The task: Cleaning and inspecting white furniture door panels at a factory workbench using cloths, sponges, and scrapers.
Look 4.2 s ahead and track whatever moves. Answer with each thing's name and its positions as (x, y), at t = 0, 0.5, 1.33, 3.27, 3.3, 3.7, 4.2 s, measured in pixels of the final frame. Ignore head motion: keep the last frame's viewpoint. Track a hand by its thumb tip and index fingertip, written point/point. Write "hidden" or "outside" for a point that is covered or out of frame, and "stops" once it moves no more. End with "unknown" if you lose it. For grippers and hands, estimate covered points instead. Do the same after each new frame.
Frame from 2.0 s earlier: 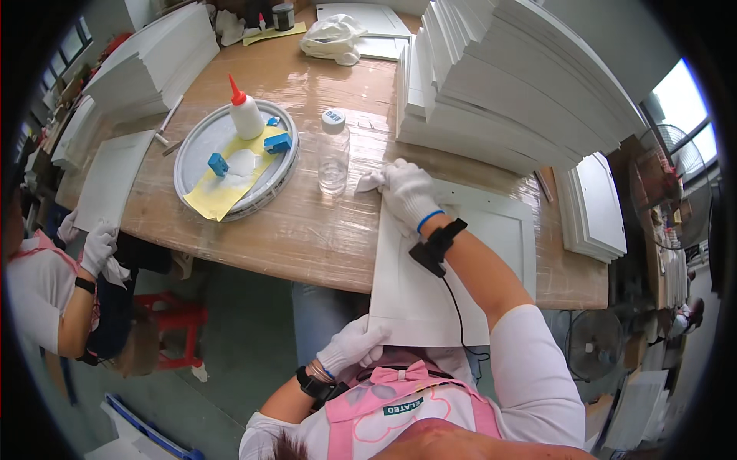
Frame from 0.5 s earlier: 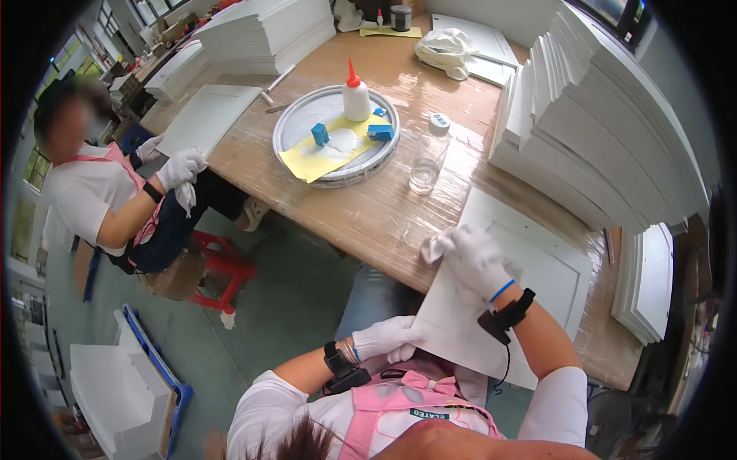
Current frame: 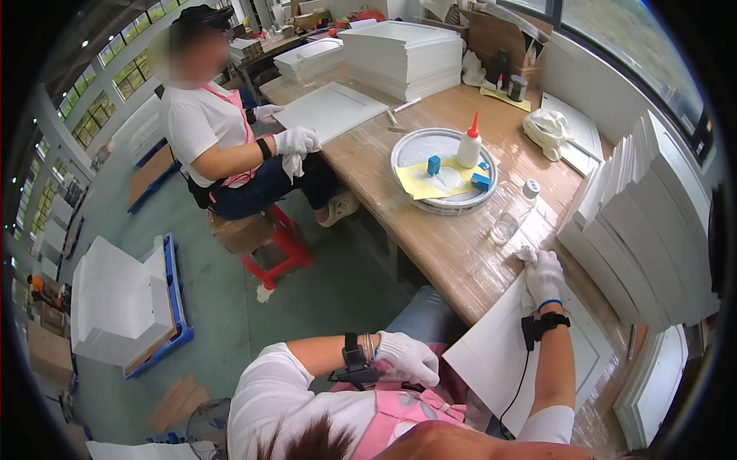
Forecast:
white cleaning cloth: (527, 258) (528, 258) (524, 255) (536, 286) (537, 287) (529, 276) (461, 325)
left hand: (433, 381)/(425, 379) (418, 416)/(429, 406) (422, 409)/(437, 404) (459, 361)/(461, 364) (460, 362)/(461, 365) (457, 363)/(461, 365) (451, 362)/(458, 365)
right hand: (528, 259)/(536, 258) (529, 261)/(538, 259) (526, 260)/(536, 258) (524, 304)/(528, 300) (530, 302)/(532, 300) (521, 283)/(516, 276) (470, 341)/(475, 332)

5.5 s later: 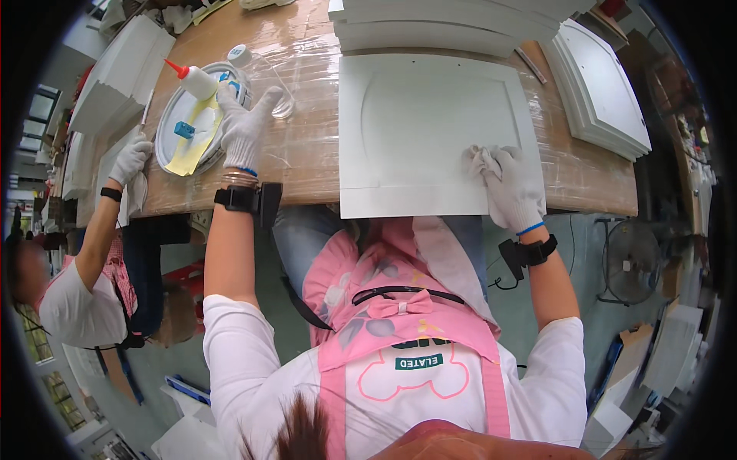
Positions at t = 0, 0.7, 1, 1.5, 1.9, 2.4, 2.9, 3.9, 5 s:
white door panel: (438, 136) (438, 136) (438, 136) (438, 136) (438, 136) (438, 136) (438, 136) (435, 129) (425, 128)
white cleaning cloth: (484, 163) (483, 160) (481, 158) (479, 160) (477, 160) (476, 160) (475, 159) (365, 162) (327, 192)
clear plastic bottle with white cap: (263, 83) (303, 201) (291, 221) (281, 213) (292, 223) (300, 201) (244, 115) (248, 120) (248, 120)
left hand: (277, 89)/(225, 82) (301, 223)/(288, 174) (299, 220)/(302, 182) (289, 201)/(295, 171) (301, 211)/(312, 180) (301, 198)/(298, 159) (267, 110)/(230, 103) (355, 206)/(370, 219) (352, 211)/(366, 218)
right hand: (491, 169)/(494, 153) (493, 166)/(496, 154) (492, 166)/(497, 152) (489, 167)/(494, 152) (489, 165)/(493, 152) (487, 165)/(491, 151) (488, 166)/(491, 151) (373, 177)/(373, 172) (338, 191)/(338, 186)

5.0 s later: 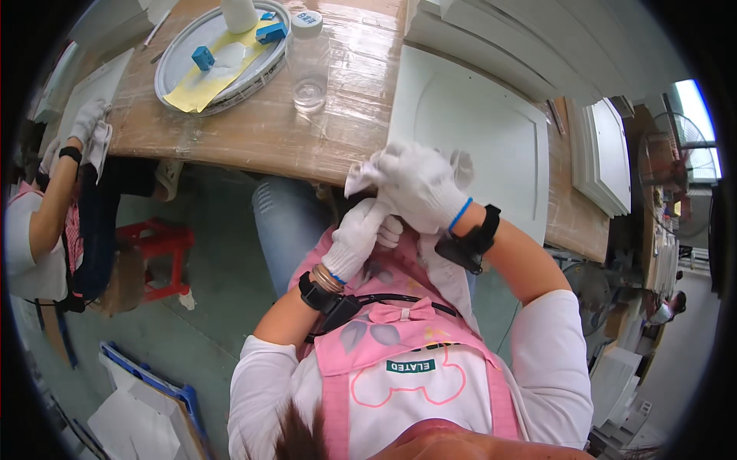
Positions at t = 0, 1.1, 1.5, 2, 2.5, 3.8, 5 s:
white cleaning cloth: (364, 176) (523, 216) (522, 208) (527, 192) (494, 210) (540, 240) (513, 210)
left hand: (379, 203)/(388, 214) (377, 180)/(380, 198) (366, 182)/(368, 204) (369, 183)/(370, 202) (370, 181)/(371, 202) (375, 189)/(353, 176) (459, 224)/(486, 200)
right hand: (378, 179)/(376, 173) (532, 230)/(534, 227) (534, 227)/(535, 210) (538, 220)/(538, 202) (504, 227)/(505, 216) (554, 213)/(550, 216) (525, 223)/(524, 212)

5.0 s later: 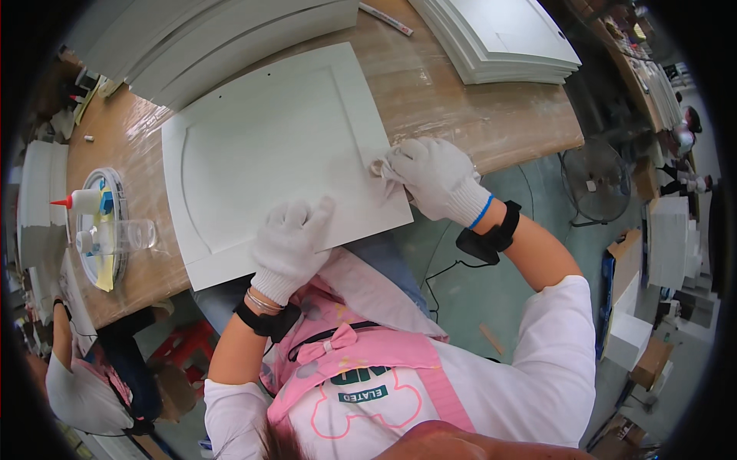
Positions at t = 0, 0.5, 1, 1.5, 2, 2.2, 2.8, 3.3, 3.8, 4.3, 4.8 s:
white door panel: (282, 161) (283, 158) (278, 161) (281, 174) (284, 177) (276, 180) (297, 217) (291, 221) (279, 232) (293, 221) (293, 222)
white cleaning cloth: (388, 172) (386, 173) (372, 119) (432, 151) (418, 94) (431, 85) stops
metal scraper blade: hidden hidden hidden hidden hidden hidden (185, 127) (201, 129) (218, 131) (351, 119) (338, 118)
left hand: (320, 242)/(327, 200) (318, 240)/(327, 200) (321, 242)/(325, 200) (338, 244)/(343, 213) (215, 277)/(181, 265) (225, 276)/(211, 262) (259, 300)/(267, 287) (264, 302)/(274, 288) (230, 286)/(245, 271) (229, 279)/(240, 265) (232, 281)/(239, 267)
right hand: (410, 180)/(399, 169) (394, 176)/(399, 164) (377, 114)/(371, 107) (407, 93)/(416, 86) (410, 71)/(420, 58) (358, 77)/(354, 50) (196, 122)/(206, 117) (220, 108)/(228, 102) (212, 137)/(221, 130) (362, 129)/(368, 121) (343, 132)/(346, 117)

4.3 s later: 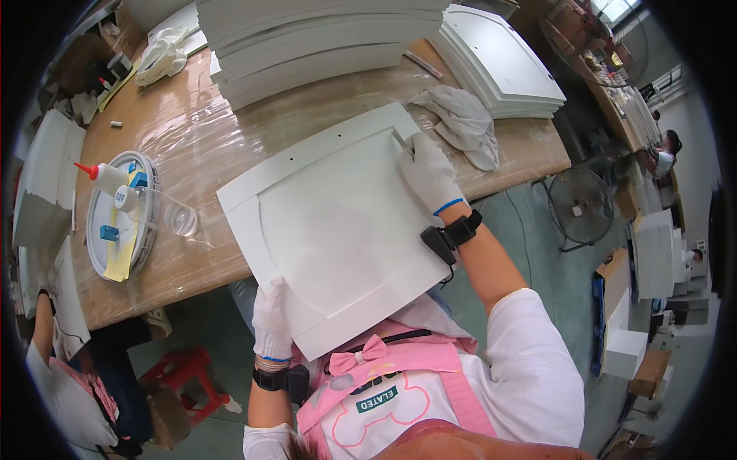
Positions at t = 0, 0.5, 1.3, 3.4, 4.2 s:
metal scraper blade: (401, 140) (391, 138) (389, 142) (381, 136) (386, 134)
right hand: (409, 150)/(412, 144) (395, 150)/(395, 139) (396, 151)/(397, 141) (386, 147)/(383, 131) (390, 146)/(387, 128)

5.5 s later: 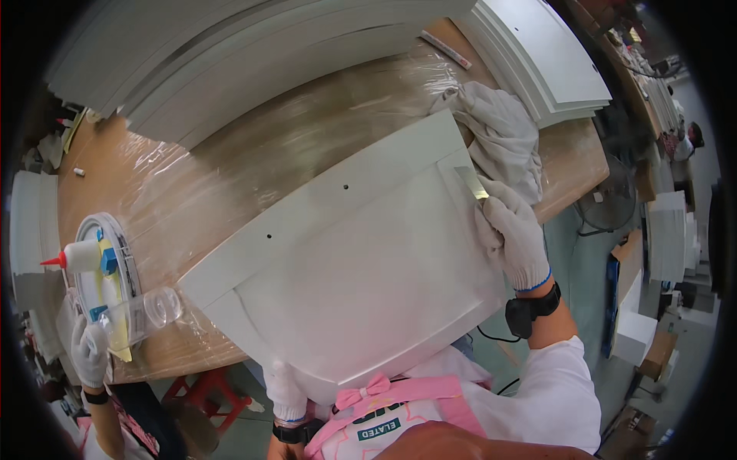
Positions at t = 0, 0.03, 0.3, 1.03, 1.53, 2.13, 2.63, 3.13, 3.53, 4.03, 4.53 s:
white door panel: (368, 270) (367, 272) (367, 274) (354, 290) (348, 299) (343, 295) (343, 291) (346, 292) (347, 283) (358, 277) (357, 276)
metal scraper blade: (473, 185) (475, 188) (478, 192) (359, 246) (290, 243) (269, 241) (279, 234) (281, 282) (346, 220) (431, 201) (503, 196)
left hand: (275, 362)/(279, 339) (273, 363)/(277, 340) (266, 365)/(277, 344) (280, 355)/(295, 334) (295, 363)/(306, 339) (300, 362)/(304, 337) (302, 363)/(305, 338) (303, 365)/(306, 339) (303, 365)/(307, 340) (303, 365)/(305, 343) (284, 363)/(294, 346)
right hand: (489, 196)/(471, 179) (488, 199)/(470, 182) (490, 207)/(470, 188) (377, 258)/(372, 246) (302, 253)/(312, 244) (294, 236)/(286, 236) (297, 233)/(294, 229) (306, 276)/(288, 272) (365, 233)/(361, 229) (430, 209)/(425, 219) (511, 204)/(502, 206)

